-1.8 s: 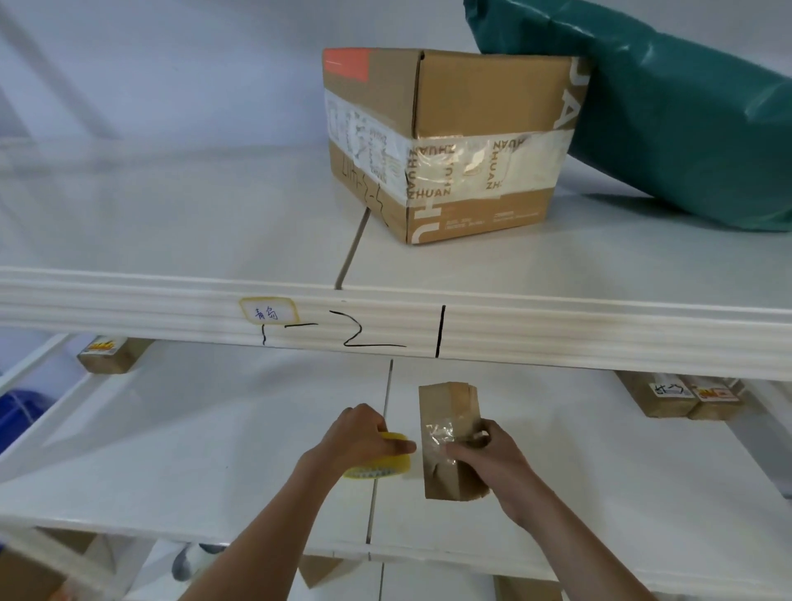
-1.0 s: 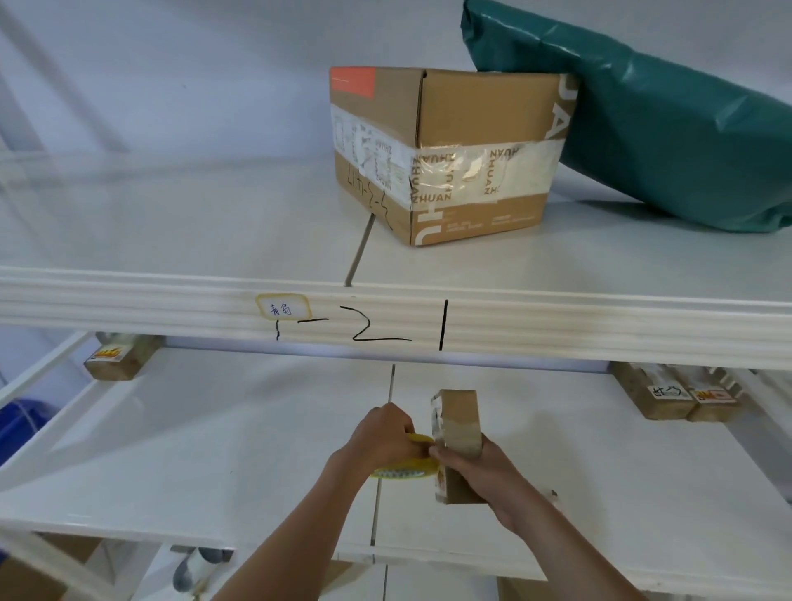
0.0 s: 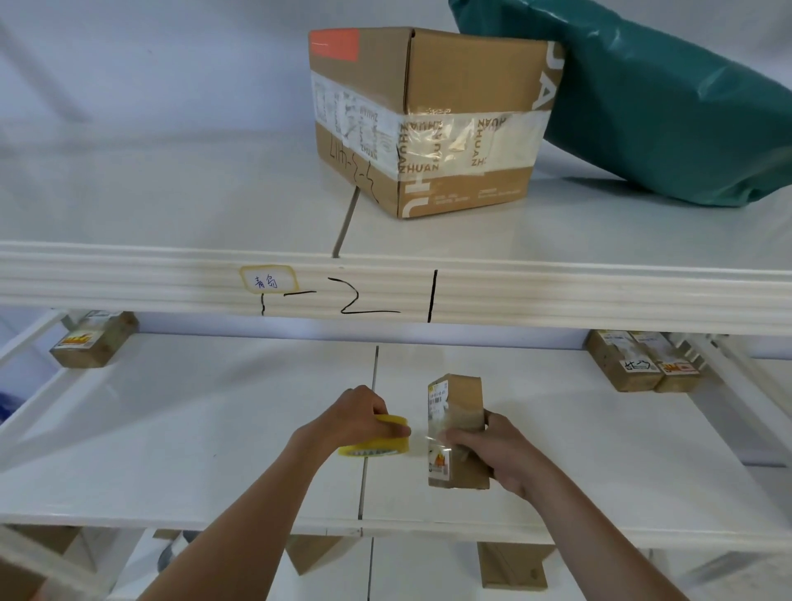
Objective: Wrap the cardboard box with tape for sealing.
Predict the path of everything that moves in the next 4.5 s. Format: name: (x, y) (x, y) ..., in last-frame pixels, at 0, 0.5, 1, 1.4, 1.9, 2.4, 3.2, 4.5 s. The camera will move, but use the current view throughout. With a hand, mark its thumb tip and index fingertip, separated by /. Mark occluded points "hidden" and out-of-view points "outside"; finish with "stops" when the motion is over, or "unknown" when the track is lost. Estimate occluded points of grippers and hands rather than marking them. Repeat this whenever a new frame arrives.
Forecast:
small cardboard box with shipping label: (457, 431) (444, 431) (453, 434) (465, 426) (466, 426) (454, 420) (455, 435) (442, 420)
yellow tape roll: (376, 437) (386, 441) (398, 442) (401, 450) (379, 446) (390, 444) (394, 452) (391, 432)
left hand: (411, 425)/(385, 427) (418, 429)/(393, 429) (428, 436)/(403, 434) (418, 434)/(392, 446) (412, 431)/(376, 442) (419, 426)/(389, 439) (425, 433)/(404, 439) (419, 410)/(389, 417)
right hand: (437, 439)/(444, 420) (436, 441)/(432, 425) (426, 444)/(454, 423) (453, 440)/(466, 417) (453, 441)/(463, 416) (451, 411)/(441, 408) (432, 438)/(461, 418) (435, 420)/(442, 406)

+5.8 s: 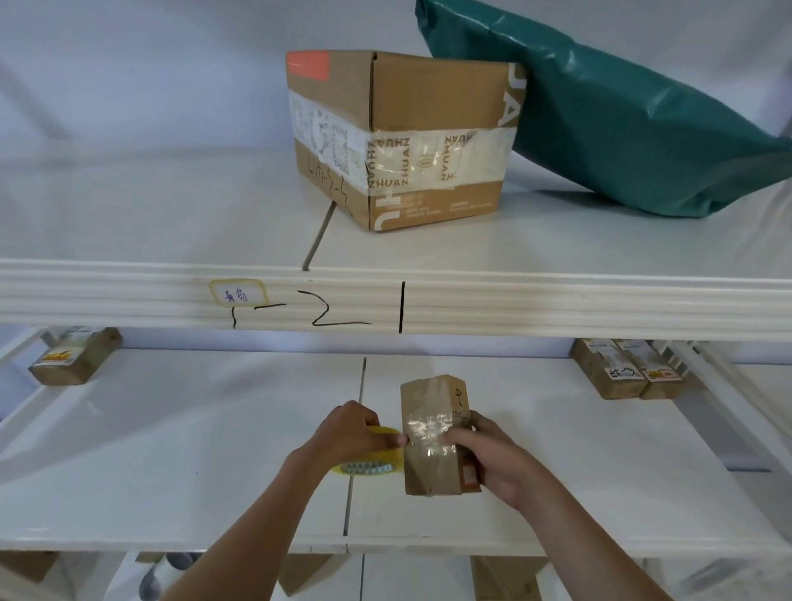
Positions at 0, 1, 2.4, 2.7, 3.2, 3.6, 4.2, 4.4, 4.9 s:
small cardboard box with shipping label: (437, 436) (457, 460) (457, 472) stops
yellow tape roll: (370, 454) (380, 471) stops
small pink box cutter: hidden hidden hidden hidden (512, 440) (441, 453) (433, 460) (433, 460) (432, 467)
left hand: (405, 434)/(371, 444) (412, 451)/(383, 455) (423, 459)/(391, 446) (424, 458)/(391, 446) (420, 454)/(388, 446) (420, 455)/(388, 451) (409, 444)/(384, 453) stops
right hand: (439, 439)/(435, 422) (445, 461)/(457, 449) (456, 446)/(484, 461) (515, 471)/(531, 475) (506, 440)/(508, 452) (439, 445)/(429, 455) (428, 452)/(425, 461) (425, 451)/(423, 461) (429, 465)/(427, 473)

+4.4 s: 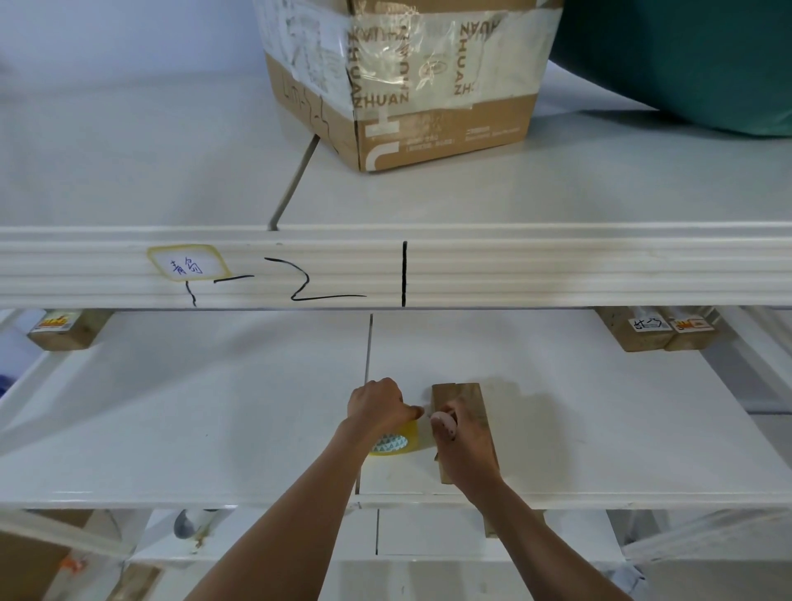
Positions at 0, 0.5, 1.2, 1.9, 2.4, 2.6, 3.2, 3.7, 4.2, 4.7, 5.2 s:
yellow tape roll: (391, 435) (393, 436) (393, 434) (371, 448) (378, 467) (373, 475) (365, 488) (353, 509) (343, 559) (347, 591) (359, 575)
small pink box cutter: (444, 423) (444, 429) (450, 425) (460, 410) (524, 443) (523, 444) (520, 451) stops
left hand: (419, 404)/(394, 412) (420, 405)/(394, 413) (424, 421)/(421, 416) (408, 415)/(401, 415) (411, 417)/(404, 418) (404, 420)/(398, 420) (394, 432)/(396, 431) (379, 484)/(373, 438) (373, 507)/(368, 473) (378, 520)/(370, 521) (387, 524)/(380, 534)
right hand: (436, 413)/(434, 423) (441, 426)/(438, 434) (456, 421)/(451, 425) (457, 412)/(458, 413) (517, 430)/(535, 440) (519, 433)/(536, 449) (392, 434)/(397, 424) (384, 435)/(375, 445) (373, 467)/(368, 470) (374, 484)/(368, 491) (381, 485)/(378, 488)

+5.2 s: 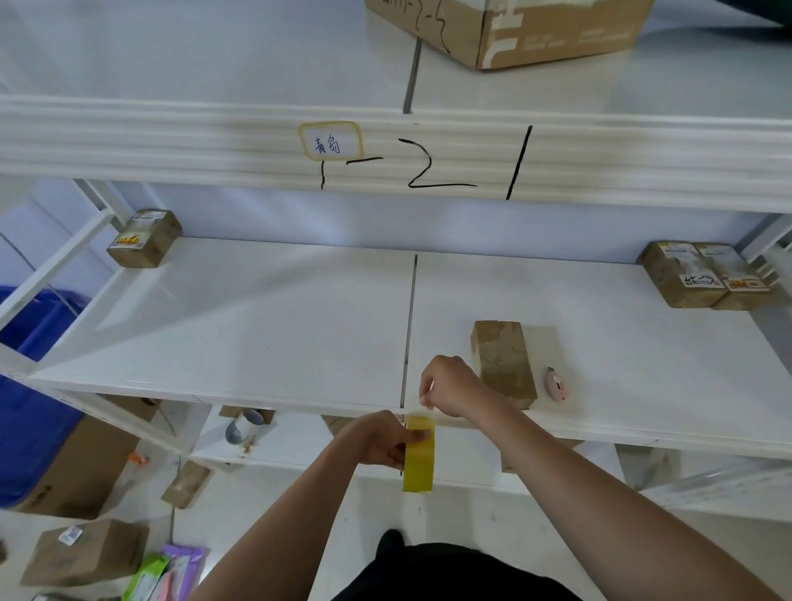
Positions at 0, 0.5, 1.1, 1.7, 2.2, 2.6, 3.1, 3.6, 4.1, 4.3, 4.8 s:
small cardboard box with shipping label: (504, 364) (504, 364) (504, 364) (504, 364) (502, 365) (503, 364) (503, 364) (503, 364) (504, 363) (505, 365) (512, 346)
yellow tape roll: (418, 455) (415, 460) (415, 454) (437, 440) stops
left hand: (429, 434)/(420, 443) (428, 430)/(415, 438) (430, 427)/(415, 435) (417, 393)/(407, 424) (480, 354)/(474, 371) (485, 371)/(485, 367) (487, 359)/(483, 372) (462, 362)/(467, 356) (473, 348)/(482, 370) (478, 348)/(479, 367) (497, 320)/(478, 340)
right hand: (427, 399)/(425, 401) (432, 396)/(424, 403) (435, 401)/(427, 403) (435, 373)/(434, 357) (521, 335)/(527, 326) (508, 362)/(532, 354) (507, 363)/(527, 364) (507, 365)/(527, 366) (512, 371)/(526, 370) (516, 370)/(524, 378) (524, 349)/(535, 347)

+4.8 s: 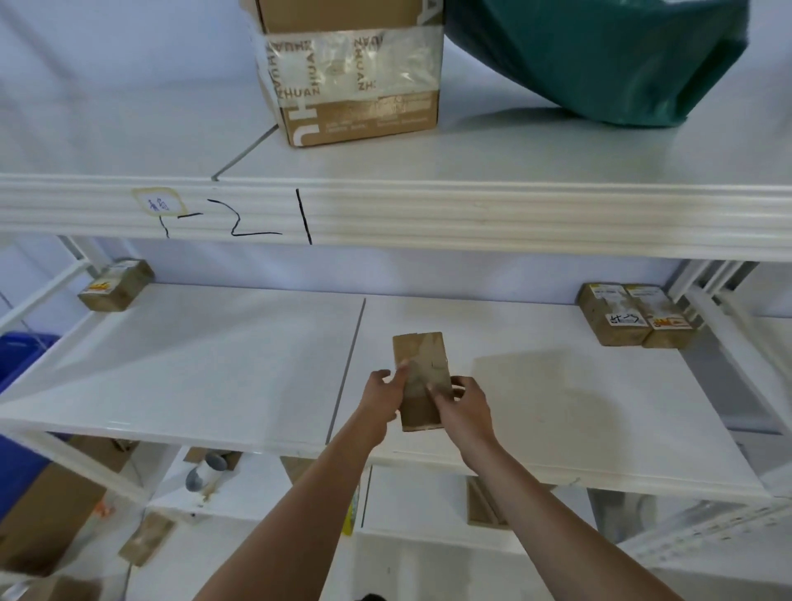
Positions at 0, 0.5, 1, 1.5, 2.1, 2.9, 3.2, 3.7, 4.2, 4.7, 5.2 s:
small cardboard box with shipping label: (423, 380) (427, 381) (413, 388) (412, 368) (461, 348) (478, 349) (481, 355) (483, 373) (487, 374) (507, 378) (524, 400)
left hand: (407, 355)/(399, 376) (410, 353)/(417, 370) (391, 354)/(404, 381) (409, 336)/(404, 357) (453, 332)/(445, 330) (488, 340)/(486, 337) (468, 333)/(478, 342) (469, 348)/(485, 358) (456, 351)/(482, 369) (511, 387)/(497, 366) (532, 406)/(515, 392)
right hand: (432, 383)/(447, 381) (425, 350)/(433, 367) (417, 351)/(420, 373) (406, 367)/(410, 372) (462, 335)/(474, 344) (496, 338)/(482, 336) (512, 338)/(484, 344) (503, 357)/(479, 360) (514, 359)/(489, 369) (513, 385)/(511, 371) (534, 409)/(530, 394)

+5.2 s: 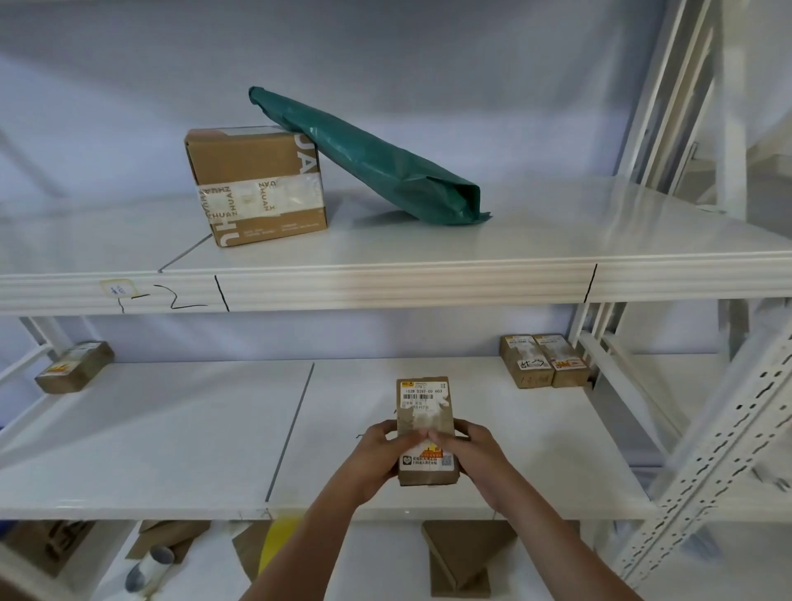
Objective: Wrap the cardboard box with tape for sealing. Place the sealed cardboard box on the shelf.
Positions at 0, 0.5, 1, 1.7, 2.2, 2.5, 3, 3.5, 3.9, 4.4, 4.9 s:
small cardboard box with shipping label: (426, 430) (421, 405) (405, 409) (309, 435) (181, 478) (84, 485) (42, 446) (48, 411) (59, 414) (59, 410) (72, 382)
left hand: (426, 431)/(419, 424) (396, 393)/(418, 402) (385, 383)/(394, 399) (284, 451)/(279, 430) (147, 495)/(151, 476) (42, 498)/(60, 481) (14, 451)/(34, 438) (28, 417)/(37, 402) (29, 425)/(45, 404) (28, 436)/(55, 412) (55, 405)/(68, 378)
right hand: (428, 434)/(429, 424) (436, 384)/(419, 400) (415, 387)/(409, 405) (316, 423)/(313, 413) (187, 465)/(196, 446) (87, 470)/(103, 456) (44, 429)/(59, 429) (61, 413)/(68, 408) (63, 415)/(87, 407) (59, 435)/(81, 410) (69, 411)/(89, 382)

